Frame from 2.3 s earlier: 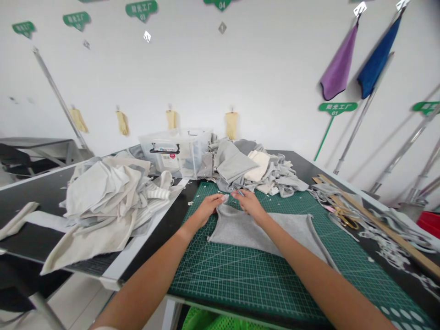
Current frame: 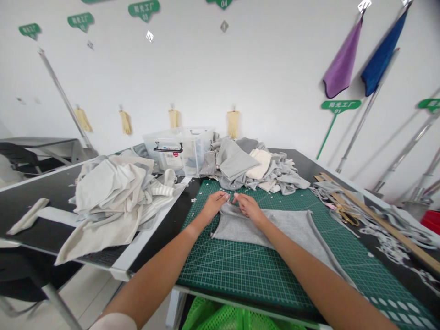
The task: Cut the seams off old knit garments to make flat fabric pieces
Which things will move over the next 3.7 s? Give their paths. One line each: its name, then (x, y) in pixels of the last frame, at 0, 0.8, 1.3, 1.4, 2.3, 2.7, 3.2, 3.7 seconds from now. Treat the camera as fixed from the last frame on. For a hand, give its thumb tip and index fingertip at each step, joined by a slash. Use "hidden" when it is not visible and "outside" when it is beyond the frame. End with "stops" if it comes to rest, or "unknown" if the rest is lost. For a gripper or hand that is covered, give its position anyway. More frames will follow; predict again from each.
grey knit fabric piece: (269, 229) (269, 229) (269, 229) (269, 229) (270, 230) (270, 229) (269, 229) (256, 210)
blue thread snips: hidden hidden hidden hidden hidden (240, 198) (248, 189) (295, 154)
left hand: (229, 196)/(231, 199) (230, 195)/(231, 199) (231, 197)/(232, 201) (231, 197)/(232, 200) (231, 197)/(233, 201) (232, 197)/(233, 198) (237, 205)/(234, 206) (227, 188)/(228, 186)
right hand: (236, 194)/(236, 203) (234, 199)/(232, 206) (233, 200)/(232, 207) (233, 200)/(232, 207) (234, 199)/(233, 207) (233, 198)/(234, 201) (239, 192)/(241, 194) (280, 157)/(285, 160)

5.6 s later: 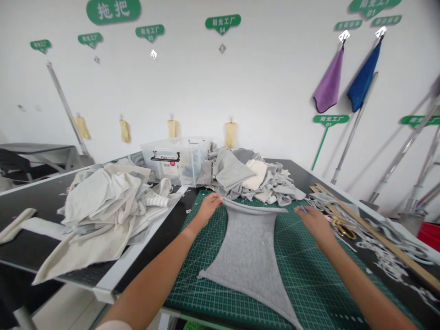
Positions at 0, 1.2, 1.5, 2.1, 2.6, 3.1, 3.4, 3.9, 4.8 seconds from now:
left hand: (224, 198)/(222, 200) (230, 208)/(231, 209) (230, 210)/(231, 209) (231, 210)/(232, 213) stops

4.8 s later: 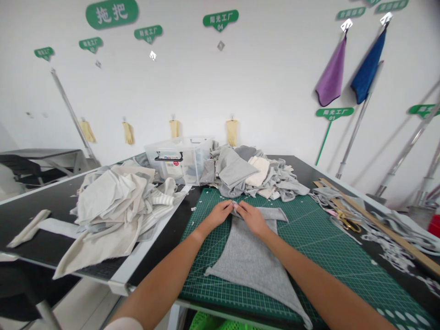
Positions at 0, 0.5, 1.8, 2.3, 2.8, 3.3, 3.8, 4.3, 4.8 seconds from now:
blue thread snips: hidden hidden hidden hidden (293, 210) (293, 210) (295, 211) (297, 212) (301, 214)
left hand: (234, 204)/(234, 211) (234, 203)/(234, 211) (233, 201)/(234, 207) (233, 203)/(236, 205) (230, 199)/(233, 200) (229, 201)/(232, 202) (223, 196)/(226, 196) (249, 209)/(250, 200) (262, 223)/(260, 214)
right hand: (237, 205)/(242, 214) (237, 205)/(241, 214) (243, 200)/(245, 208) (258, 195)/(262, 201) (291, 210)/(296, 213) (293, 213)/(290, 204) (279, 214)/(277, 213) (271, 203)/(277, 209) (259, 214)/(262, 223)

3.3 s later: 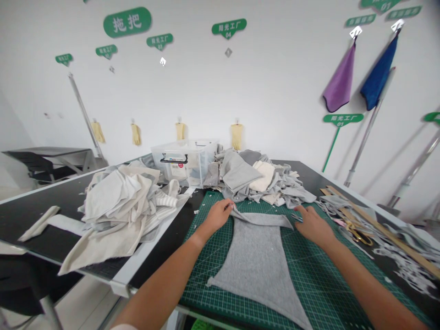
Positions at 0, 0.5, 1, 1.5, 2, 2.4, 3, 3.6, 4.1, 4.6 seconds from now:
grey knit fabric piece: (256, 261) (256, 261) (257, 262) (257, 265) (258, 266) (262, 261) (277, 255) (279, 215) (273, 205) (271, 188)
blue thread snips: (298, 218) (300, 219) (304, 220) (308, 222) stops
left hand: (232, 206)/(235, 207) (226, 200)/(229, 200) (254, 216)/(254, 206) (266, 230)/(264, 220) (260, 221)/(261, 219) (248, 207)/(253, 203) (234, 194)/(238, 190) (218, 174)/(220, 173) (213, 168)/(214, 172) (208, 156)/(209, 160)
right hand: (299, 222)/(295, 211) (284, 222)/(281, 220) (276, 210)/(282, 216) (264, 221)/(267, 230) (267, 223)/(269, 222) (275, 221)/(277, 220) (284, 223)/(285, 224) (313, 206)/(314, 204) (339, 189)/(339, 191) (362, 166)/(358, 159)

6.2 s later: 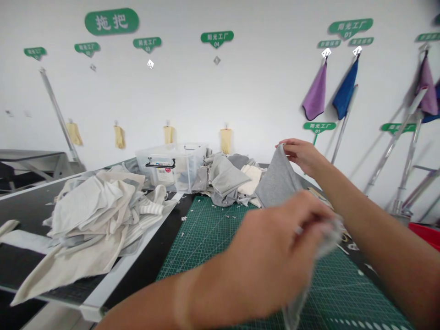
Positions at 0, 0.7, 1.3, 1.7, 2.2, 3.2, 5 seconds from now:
grey knit fabric piece: (285, 197) (243, 164) (241, 192) (245, 248) (262, 263) (262, 264) hidden
left hand: (327, 230)/(345, 225) (180, 145)/(176, 143) (184, 158)/(181, 157) (187, 230)/(191, 232) (232, 263)/(231, 232) (238, 266)/(239, 250) unknown

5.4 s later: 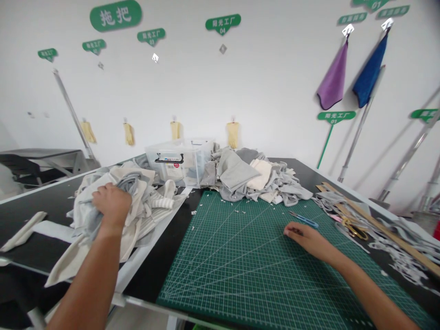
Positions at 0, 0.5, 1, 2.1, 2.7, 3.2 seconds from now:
left hand: (122, 192)/(113, 188) (181, 187)/(186, 181) (226, 200)/(230, 195) (237, 204)/(235, 194) (235, 196)/(235, 190) (236, 198)/(234, 190)

